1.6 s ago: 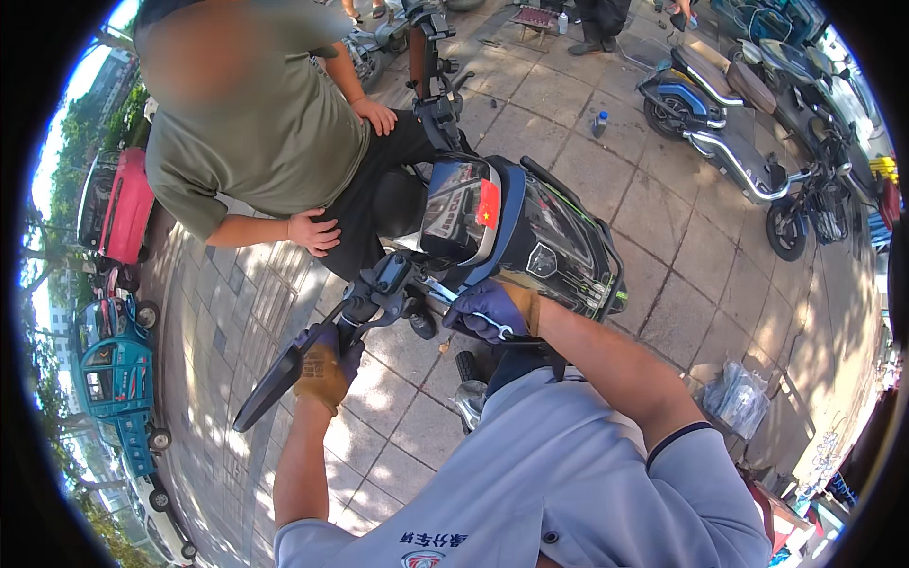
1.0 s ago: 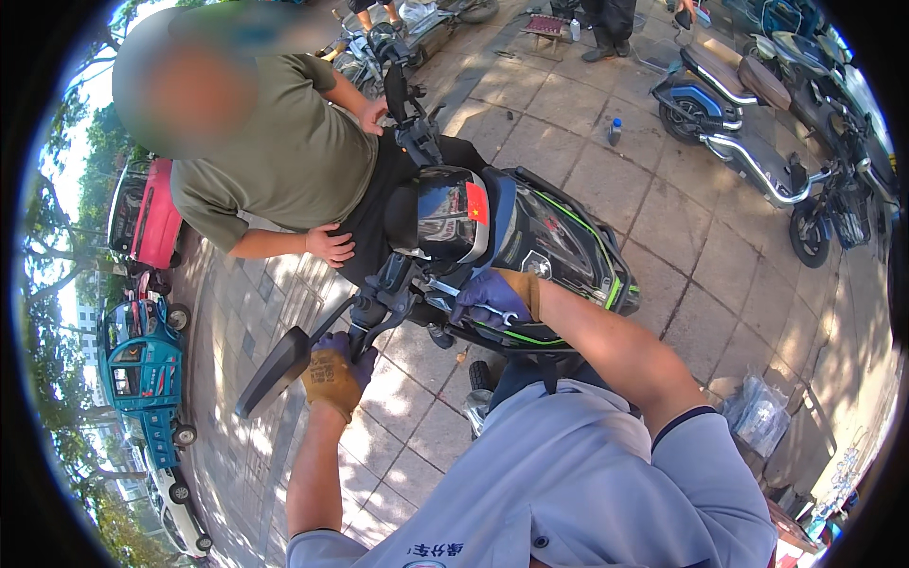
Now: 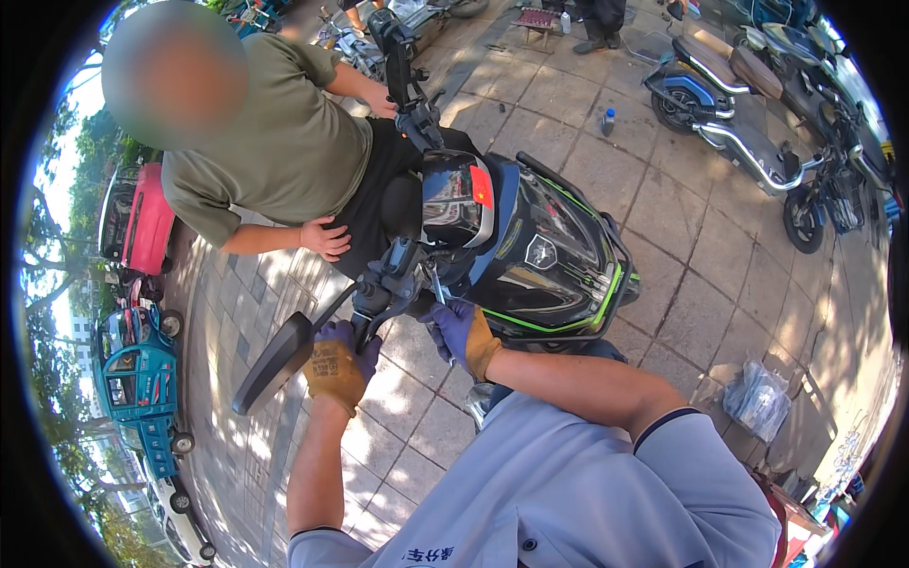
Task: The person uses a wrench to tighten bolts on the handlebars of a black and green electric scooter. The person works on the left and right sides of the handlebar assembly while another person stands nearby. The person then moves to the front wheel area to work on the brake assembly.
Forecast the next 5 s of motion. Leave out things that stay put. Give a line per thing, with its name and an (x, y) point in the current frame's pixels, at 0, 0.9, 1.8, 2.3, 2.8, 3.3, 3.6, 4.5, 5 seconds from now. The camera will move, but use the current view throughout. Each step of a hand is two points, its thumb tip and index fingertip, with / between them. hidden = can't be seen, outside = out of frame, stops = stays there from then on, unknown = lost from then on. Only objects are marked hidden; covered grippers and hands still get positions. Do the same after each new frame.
silver combination wrench: (440, 298) (478, 268) (533, 276) (621, 251) (601, 261) (467, 318) (436, 323) stops
left hand: (377, 342)/(350, 336) (370, 346)/(347, 345) (340, 348)/(323, 334) (344, 347)/(322, 333) (353, 346)/(333, 336) (364, 347)/(341, 340) stops
right hand: (434, 305)/(422, 320) (471, 280)/(468, 294) (585, 279)/(581, 277) (658, 260)/(654, 258) (633, 273)/(631, 271) (456, 316)/(447, 325) (425, 317)/(411, 321) (409, 319)/(403, 325) (418, 324)/(411, 331)

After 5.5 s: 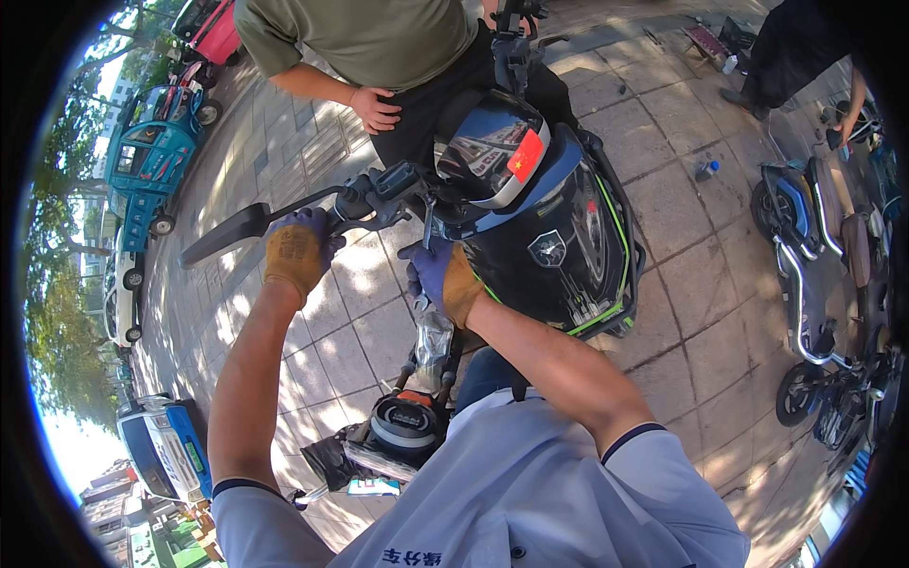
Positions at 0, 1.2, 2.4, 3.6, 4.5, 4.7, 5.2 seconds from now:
silver combination wrench: (425, 251) (701, 337) (669, 345) (644, 300) (585, 294) (597, 300) (607, 305)
left hand: (341, 242)/(323, 227) (333, 249)/(323, 232) (345, 246)/(329, 230) (318, 227)/(315, 214) (294, 209)/(286, 196) (285, 219)/(276, 202) (284, 215)/(282, 196)
right hand: (411, 256)/(402, 260) (696, 337)/(683, 334) (664, 345)/(652, 339) (639, 298)/(628, 296) (634, 300)/(624, 292) (644, 305)/(636, 299) (660, 316)/(651, 307)

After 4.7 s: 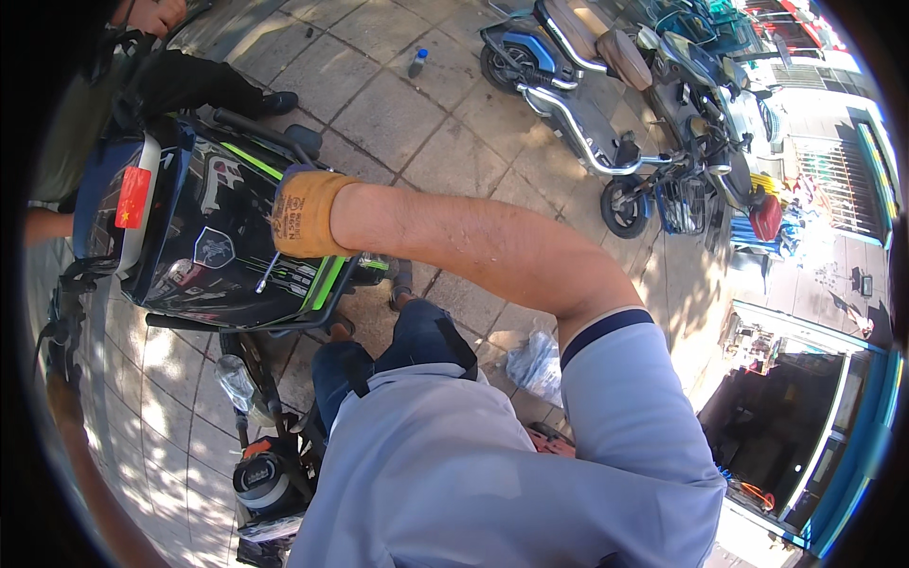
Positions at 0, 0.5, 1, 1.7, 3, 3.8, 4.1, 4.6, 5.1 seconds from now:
silver combination wrench: (271, 266) (287, 262) (359, 263) (340, 282) (336, 288) (344, 289) (334, 289) (321, 302) (332, 307)
left hand: (65, 376)/(53, 367) (58, 377)/(48, 360) (80, 374)/(60, 359) (81, 375)/(63, 359) (81, 381)/(70, 367) (80, 372)/(62, 355) (80, 374)/(59, 352) stops
right hand: (326, 234)/(317, 233) (356, 233)/(340, 230) (383, 260)/(369, 256) (365, 287)/(353, 273) (370, 292)/(371, 279) (359, 294)/(353, 285) (351, 298)/(349, 291) (330, 309)/(325, 303) (342, 311)/(344, 303)

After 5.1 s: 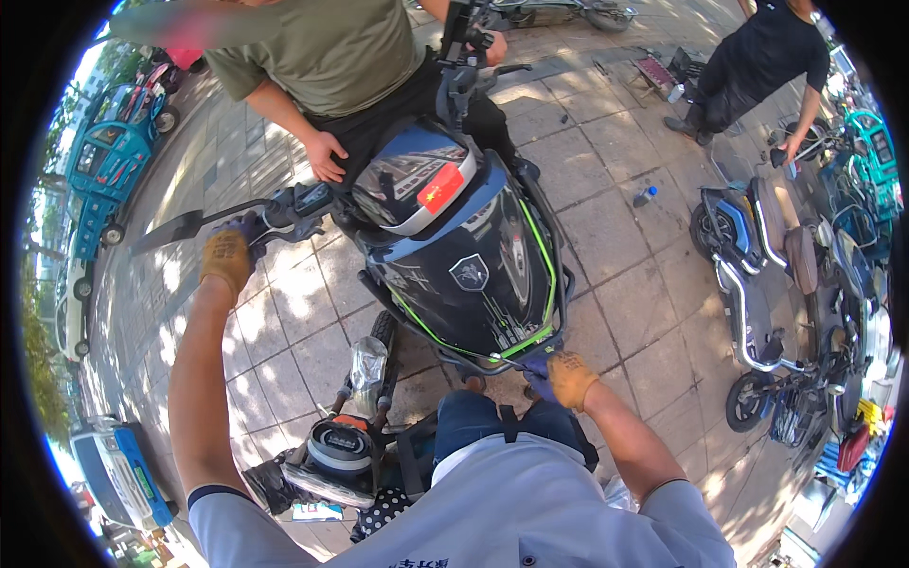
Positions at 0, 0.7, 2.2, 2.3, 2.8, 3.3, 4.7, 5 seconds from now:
silver combination wrench: (525, 369) (647, 351) (665, 329) (659, 326) (620, 307) (594, 301) (591, 301) (587, 296)
left hand: (256, 256)/(249, 218) (281, 344)/(256, 315) (548, 378)/(545, 370) (543, 383)/(538, 379) (538, 399)/(532, 386) (526, 382)/(511, 381) (518, 385)/(505, 385) (519, 384)/(504, 382)
right hand: (532, 377)/(534, 372) (639, 366)/(639, 368) (665, 342)/(663, 348) (659, 340)/(658, 346) (624, 319)/(624, 324) (594, 307)/(598, 305) (599, 310)/(599, 307) (591, 299)/(592, 297)

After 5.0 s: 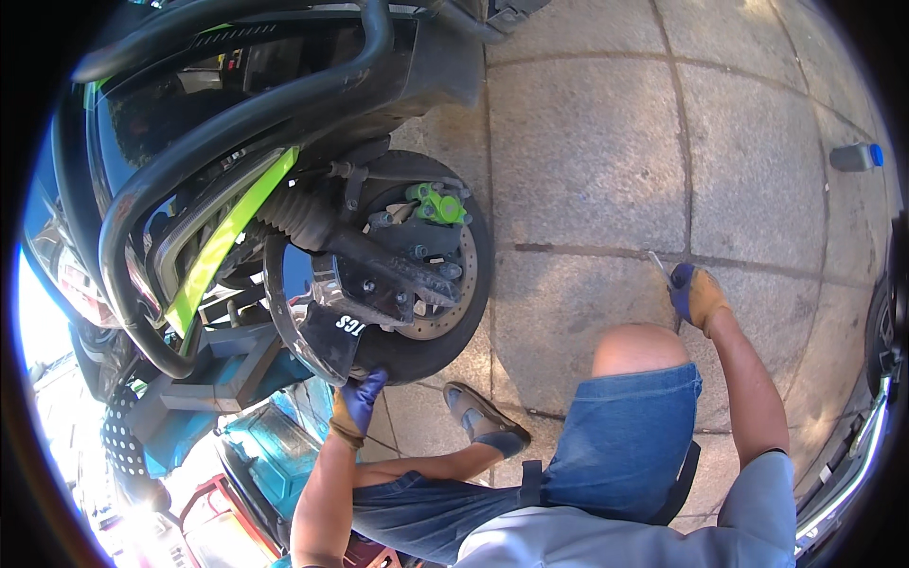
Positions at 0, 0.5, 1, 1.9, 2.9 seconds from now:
silver combination wrench: (665, 277) (668, 254) (668, 254) hidden (669, 259)
left hand: (383, 373)/(368, 351) (387, 369)/(370, 346) (390, 370)/(376, 351) (398, 363)/(386, 340) (377, 366)/(365, 348)
right hand: (673, 286)/(677, 283) (434, 180)/(462, 183) (444, 181)/(454, 184) (446, 121)/(455, 145) (684, 288)/(687, 280)

